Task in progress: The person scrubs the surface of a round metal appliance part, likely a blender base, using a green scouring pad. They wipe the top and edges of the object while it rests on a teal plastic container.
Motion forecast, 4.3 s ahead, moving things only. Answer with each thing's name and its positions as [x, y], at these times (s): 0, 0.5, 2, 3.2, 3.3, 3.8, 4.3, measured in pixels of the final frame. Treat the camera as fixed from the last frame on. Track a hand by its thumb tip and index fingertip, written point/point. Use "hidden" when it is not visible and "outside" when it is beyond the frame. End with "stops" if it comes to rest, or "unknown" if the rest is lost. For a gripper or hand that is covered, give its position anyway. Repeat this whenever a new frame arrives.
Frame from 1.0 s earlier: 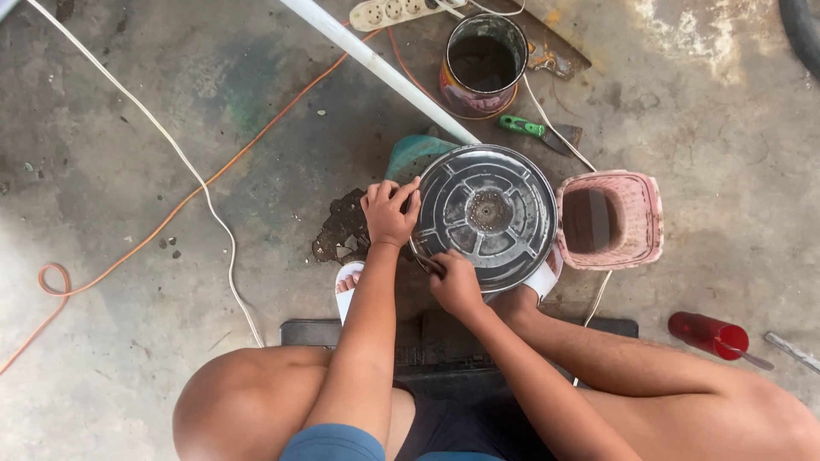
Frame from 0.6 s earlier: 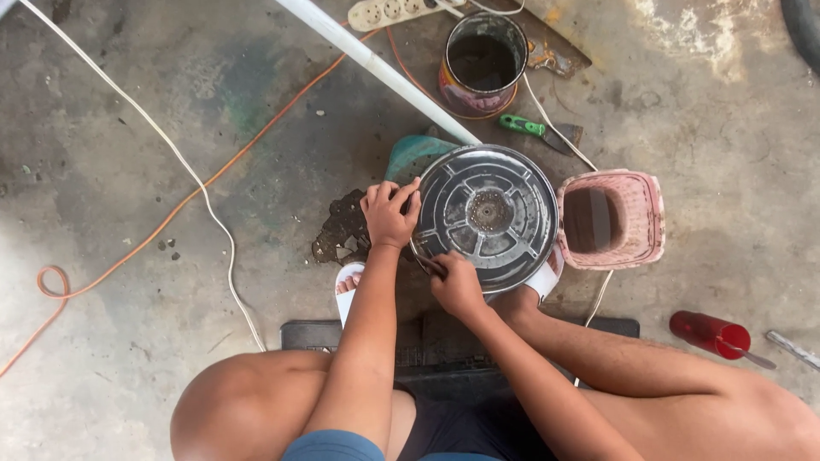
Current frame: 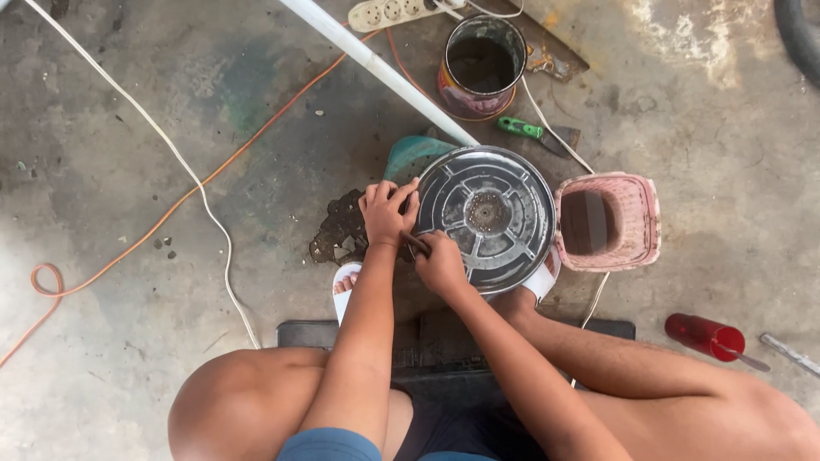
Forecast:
small dark folded scouring pad: [416, 243] [421, 250] [421, 251] [429, 262] [420, 245] [418, 245] [421, 255]
right hand: [420, 254]/[416, 250] [426, 258]/[423, 260] [421, 257]/[420, 254] [433, 270]/[428, 267] [422, 253]/[418, 251] [421, 254]/[416, 251] [424, 265]/[420, 260]

